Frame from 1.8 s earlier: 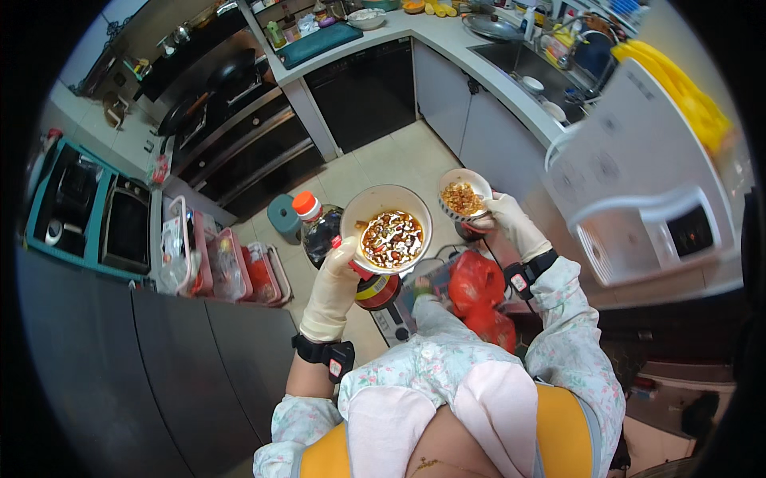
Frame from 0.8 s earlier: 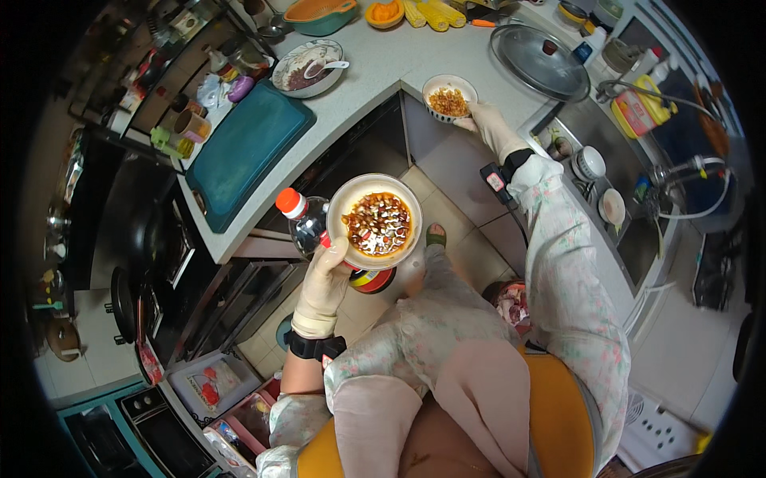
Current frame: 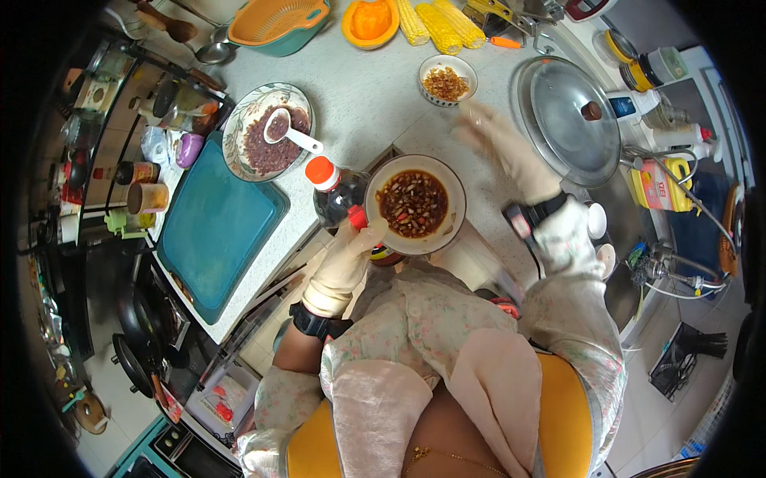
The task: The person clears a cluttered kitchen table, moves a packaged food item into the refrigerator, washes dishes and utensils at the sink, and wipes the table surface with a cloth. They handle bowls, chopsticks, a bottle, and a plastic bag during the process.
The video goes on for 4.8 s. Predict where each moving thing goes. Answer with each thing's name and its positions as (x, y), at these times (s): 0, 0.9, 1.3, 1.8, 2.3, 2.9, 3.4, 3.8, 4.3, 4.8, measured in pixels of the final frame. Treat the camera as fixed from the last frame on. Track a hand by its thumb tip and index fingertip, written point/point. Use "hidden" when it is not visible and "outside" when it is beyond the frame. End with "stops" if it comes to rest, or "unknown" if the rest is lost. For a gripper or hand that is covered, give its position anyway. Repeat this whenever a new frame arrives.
larger white bowl with blue stripes: (414, 204) (490, 81) (475, 58) (431, 62) (473, 59) (622, 236) (620, 270) (606, 260) stops
soy sauce bottle with red cap: (345, 203) (350, 202) (347, 210) (348, 219) (344, 229) (378, 235) (433, 256) (483, 271) (468, 286) (138, 223)
left hand: (374, 227)/(382, 208) (370, 208)/(387, 192) (367, 217)/(385, 198) (372, 228)/(391, 210) (367, 242)/(386, 222) (376, 219)/(394, 211) (423, 244)/(429, 250) (484, 285)/(477, 288) (478, 299)/(463, 297) (126, 211)/(139, 229)
right hand: (467, 111)/(465, 105) (515, 83)/(509, 87) (469, 66)/(491, 55) (451, 90)/(445, 46) (466, 76)/(495, 51) (625, 236)/(609, 224) (617, 264)/(607, 270) (597, 266)/(601, 264) (610, 265)/(605, 270) (626, 255)/(621, 255)

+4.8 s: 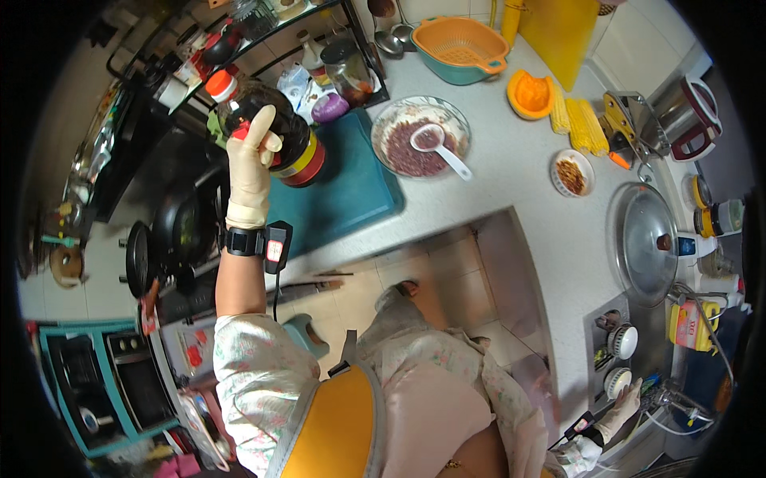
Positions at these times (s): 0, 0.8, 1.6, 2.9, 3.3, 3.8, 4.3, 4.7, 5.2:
soy sauce bottle with red cap: (270, 131) (285, 94) hidden hidden hidden hidden hidden hidden hidden
left hand: (267, 112)/(268, 137) (288, 71)/(294, 83) outside/(476, 477) outside outside outside outside outside outside
right hand: (640, 381)/(635, 380) (585, 391)/(593, 392) outside outside outside outside outside outside outside

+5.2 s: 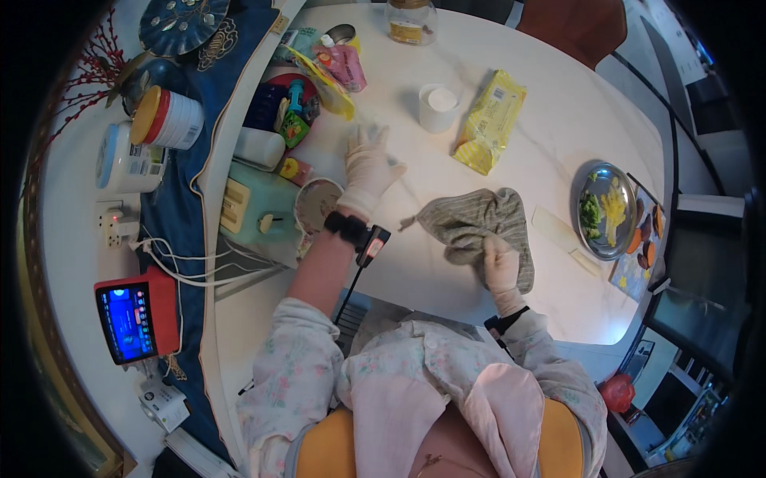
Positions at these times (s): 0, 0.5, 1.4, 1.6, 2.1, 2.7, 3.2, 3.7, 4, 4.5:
gray-green cleaning cloth: (479, 229) (393, 128) (389, 127) (398, 159) (456, 243) (513, 185) (494, 178) stops
crumpled clear plastic wrap: (363, 137) hidden hidden hidden hidden hidden (320, 154) stops
stack of white disposable cups: (438, 108) (438, 108) (438, 108) (438, 108) (438, 108) (392, 132) (387, 128) stops
clear jar with gold lid: (410, 20) (410, 20) (410, 20) (410, 20) (410, 20) (410, 20) (408, 13) (424, 26) (464, 74) (480, 98)
left hand: (392, 160)/(376, 130) (327, 137)/(327, 130) (338, 160)/(329, 152) (337, 153)/(328, 145) (434, 130)/(414, 73) (395, 143)/(386, 111) (396, 161)/(374, 99) (404, 137)/(350, 65) (442, 145)/(393, 53) (423, 176)/(374, 67)
right hand: (486, 241)/(483, 232) (376, 113)/(385, 92) (370, 128)/(376, 107) (376, 147)/(383, 124) (434, 237)/(448, 212) (510, 175)/(533, 158) (397, 27)/outside (419, 42)/(436, 15) (477, 122)/(471, 58) (488, 158)/(505, 72)

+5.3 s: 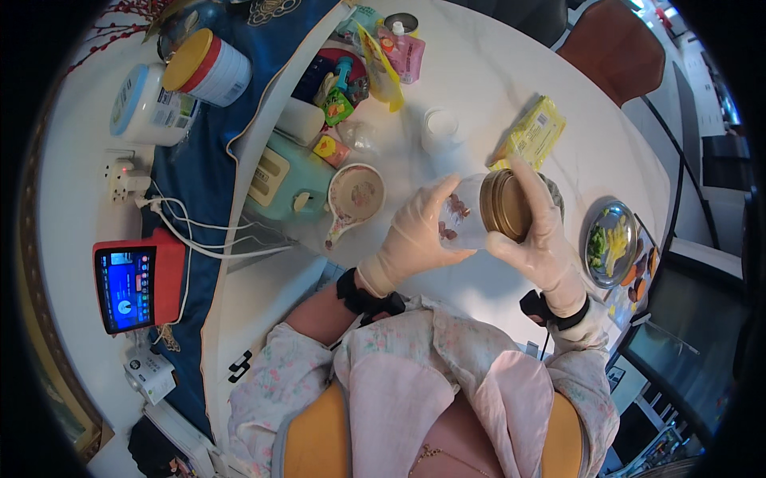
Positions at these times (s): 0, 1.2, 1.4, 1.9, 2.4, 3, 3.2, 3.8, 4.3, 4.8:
clear jar with gold lid: (485, 210) (459, 3) outside outside hidden hidden hidden hidden hidden hidden
yellow cup with steel interior: (401, 24) (401, 24) (401, 24) (401, 24) (401, 24) (401, 24) (401, 24) (381, 18) (376, 14) (376, 14)
left hand: (469, 248)/(453, 175) (372, 239)/(356, 169) (343, 226)/(327, 167) (345, 213)/(332, 154) (338, 215)/(330, 162) (337, 217)/(328, 166) (335, 215)/(326, 165) (344, 217)/(333, 164) (337, 222)/(325, 171) (337, 213)/(327, 169)
right hand: (489, 249)/(520, 162) outside outside (383, 10)/outside (369, 16)/(375, 7) (359, 30)/(349, 22) (379, 7)/outside (391, 44)/(376, 13) (397, 51)/(405, 35) (388, 49)/(389, 45)

